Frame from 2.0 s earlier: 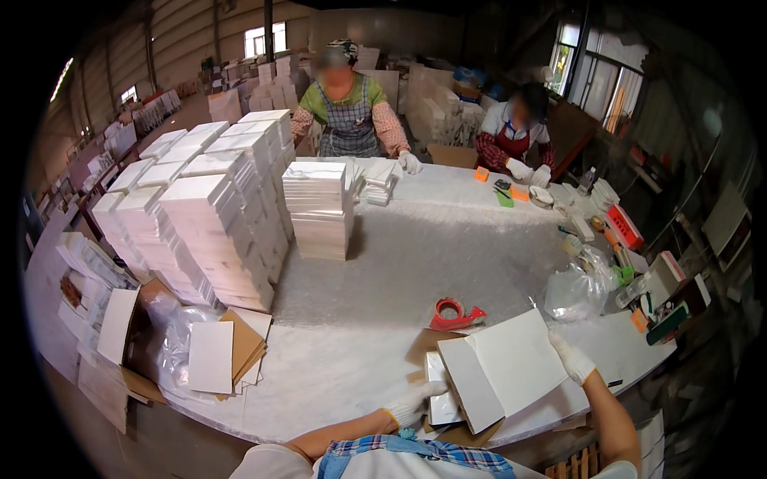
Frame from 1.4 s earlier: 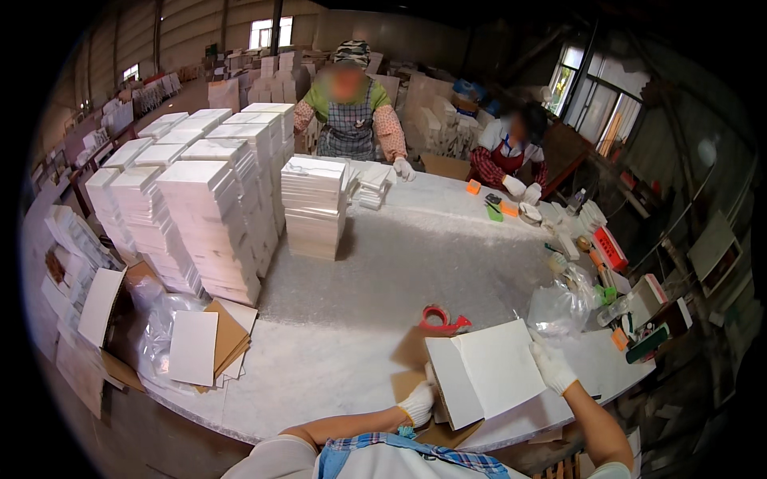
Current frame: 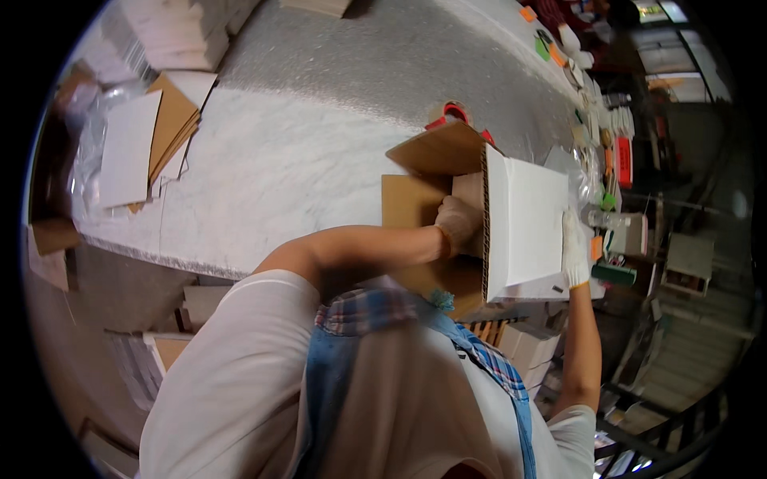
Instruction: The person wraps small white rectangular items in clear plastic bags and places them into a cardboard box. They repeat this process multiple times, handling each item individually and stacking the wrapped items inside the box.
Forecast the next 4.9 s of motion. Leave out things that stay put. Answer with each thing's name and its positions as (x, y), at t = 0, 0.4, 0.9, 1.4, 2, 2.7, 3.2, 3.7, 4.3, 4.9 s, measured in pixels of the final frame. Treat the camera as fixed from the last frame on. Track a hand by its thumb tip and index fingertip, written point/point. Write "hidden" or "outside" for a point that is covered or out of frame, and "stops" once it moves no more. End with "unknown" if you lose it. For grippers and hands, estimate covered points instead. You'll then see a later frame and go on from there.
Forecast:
white cardboard box with brown interior: (491, 225) (500, 218) (501, 219) (504, 222) (505, 221) (504, 224) (494, 228) (488, 208) (479, 200) (506, 223)
plastic-wrapped bundle of white tiles: (469, 210) (483, 208) (480, 210) (487, 211) (488, 214) (487, 215) hidden hidden hidden (494, 213)
left hand: (475, 240)/(480, 215) (503, 225)/(461, 206) (489, 217)/(451, 203) (502, 226)/(477, 220) (502, 197)/(495, 190) (498, 184)/(503, 179) (476, 190)/(499, 196) (470, 180)/(482, 187) (431, 202)/(436, 197) (473, 221)/(469, 221)
right hand: (566, 210)/(561, 195) (574, 209)/(564, 197) (575, 211)/(558, 205) (574, 214)/(561, 207) (580, 216)/(567, 209) (578, 218)/(566, 213) (557, 218)/(552, 218) (555, 210)/(547, 203) (554, 201)/(550, 196) (575, 217)/(564, 211)

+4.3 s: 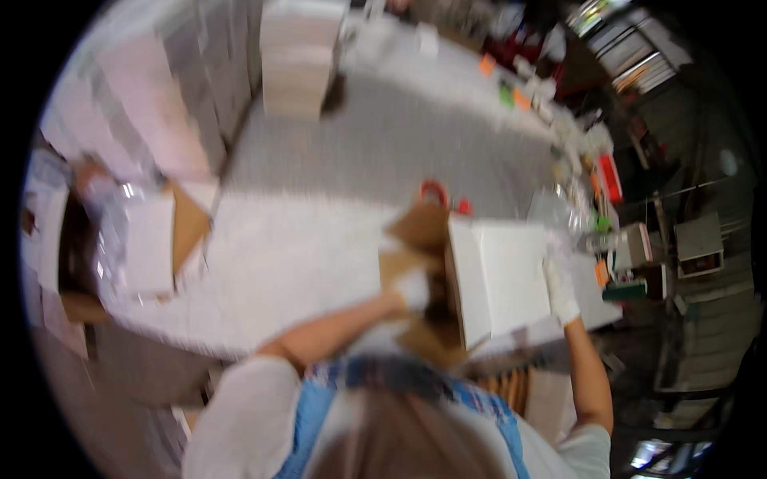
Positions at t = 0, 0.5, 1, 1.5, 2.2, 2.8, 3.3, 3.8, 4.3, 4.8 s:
white cardboard box with brown interior: (479, 281) (505, 297) (505, 297) (503, 296) (500, 294) (486, 289) (486, 281) (482, 279) (466, 276) (494, 277)
left hand: (436, 290)/(441, 284) (476, 301)/(473, 302) (488, 284)/(489, 266) (485, 310)/(479, 312) (495, 322)/(481, 320) (471, 314)/(477, 311) (471, 307)/(478, 305) (455, 300)/(464, 298) (460, 293)/(466, 292) (488, 296)/(490, 295)
right hand: (548, 268)/(545, 263) (570, 277)/(559, 274) (573, 278)/(563, 272) (572, 276)/(565, 272) (570, 285)/(555, 284) (546, 277)/(532, 279) (546, 276)/(539, 277) (559, 275)/(546, 273) (516, 319)/(506, 300) (533, 310)/(528, 291)

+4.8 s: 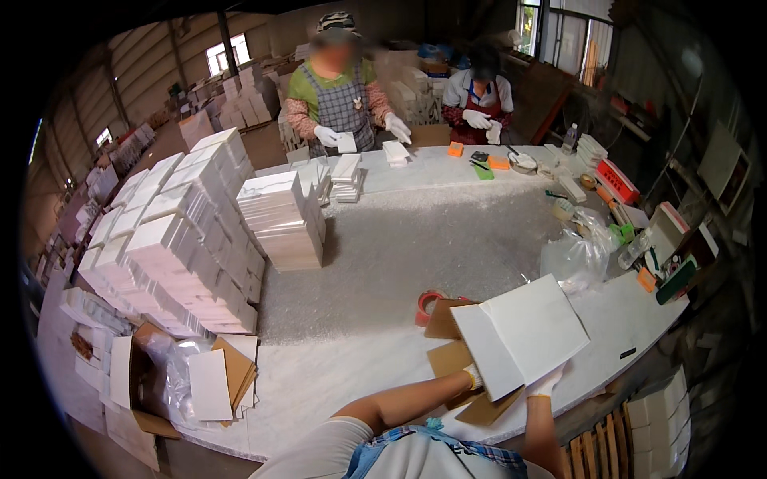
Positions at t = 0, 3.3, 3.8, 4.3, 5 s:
white cardboard box with brown interior: (513, 341) (484, 358) stops
left hand: (512, 362)/(516, 359) (97, 375)/(93, 341) (181, 363)/(169, 362) (182, 365)/(182, 372) (202, 390)/(198, 387)
right hand: (566, 351)/(556, 334) (105, 452)/(90, 401) (256, 370)/(260, 350) (272, 394)/(275, 384) (211, 352)/(215, 356)

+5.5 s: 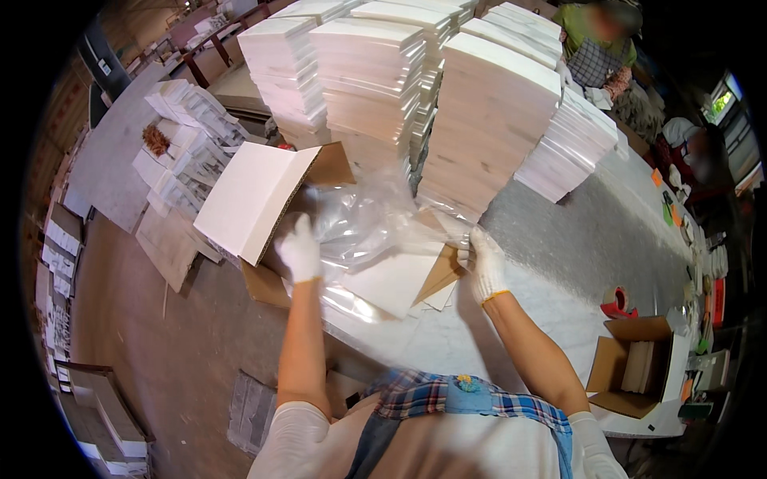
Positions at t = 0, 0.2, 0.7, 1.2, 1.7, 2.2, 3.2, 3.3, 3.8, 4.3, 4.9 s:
pile of clear plastic bags: (354, 230) (372, 227) (356, 232) (358, 230) (333, 225) stops
single clear plastic bag: (425, 228) (430, 234) (472, 240) (595, 278) (553, 306) (567, 269) (519, 306) (519, 306) (500, 300) (495, 325) (494, 338)
left hand: (310, 219)/(306, 225) (342, 217)/(321, 206) (389, 240)/(386, 236) (352, 213)/(329, 195) (533, 256)/(556, 269) (551, 245)/(553, 223) (558, 288)/(562, 271) (552, 284)/(557, 263) (525, 296)/(523, 296) (521, 298)/(523, 288) (530, 303)/(523, 283)
right hand: (471, 229)/(464, 231) (475, 235)/(470, 231) (524, 226)/(519, 222) (629, 257)/(626, 253) (599, 275)/(584, 262) (560, 316)/(550, 296) (521, 306)/(513, 306) (523, 309)/(514, 309) (516, 310)/(513, 312) (489, 350)/(481, 350) (501, 381)/(489, 378)

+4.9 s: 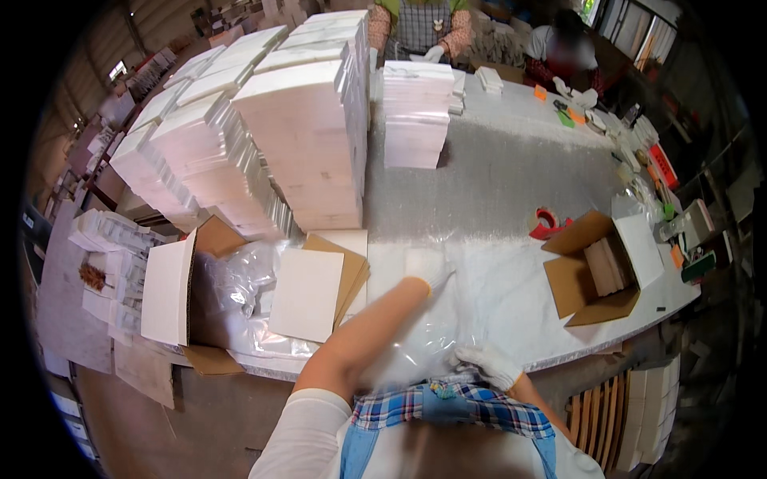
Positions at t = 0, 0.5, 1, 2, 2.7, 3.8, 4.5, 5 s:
single clear plastic bag: (431, 317) (433, 326) (441, 326) (461, 307) (447, 288) (461, 277) (448, 278) (443, 281)
left hand: (452, 269)/(437, 255) (440, 267)/(438, 255) (467, 283)/(455, 264) (478, 282)/(463, 256) (463, 288)/(464, 282) (490, 317)/(498, 308) (410, 92)/(411, 64) (407, 85)/(397, 62)
right hand: (456, 353)/(447, 355) (460, 397)/(458, 393) (470, 406)/(467, 402) (497, 309)/(512, 281) (467, 229)/(467, 227) stops

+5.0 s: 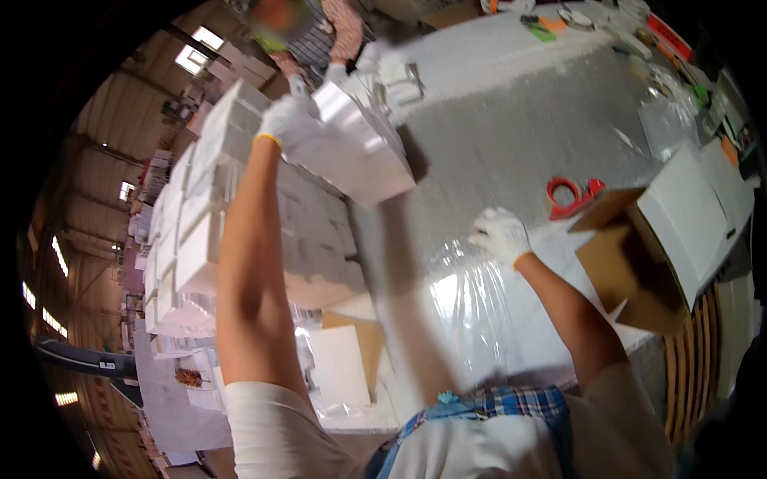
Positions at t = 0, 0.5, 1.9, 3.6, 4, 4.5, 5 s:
single clear plastic bag: (470, 305) (484, 322) (478, 319) (476, 333) (475, 329) (479, 330) (486, 339)
small white marble tile: (321, 105) (454, 256) (475, 302) (469, 305) (471, 305) (470, 301) (482, 307)
small white marble tile: hidden hidden hidden (324, 116) (328, 117) (386, 166) (476, 296)
left hand: (326, 129)/(304, 108) (456, 281)/(434, 244) (454, 290)/(415, 256) (339, 128)/(322, 92) (337, 146)/(320, 106) (401, 192)/(373, 167) (475, 324)/(463, 274)
right hand: (474, 237)/(477, 230) (474, 236)/(477, 232) (476, 239)/(477, 236) (509, 324)/(502, 319) (508, 325)/(505, 321) (510, 324)/(503, 318) (517, 337)/(512, 323)

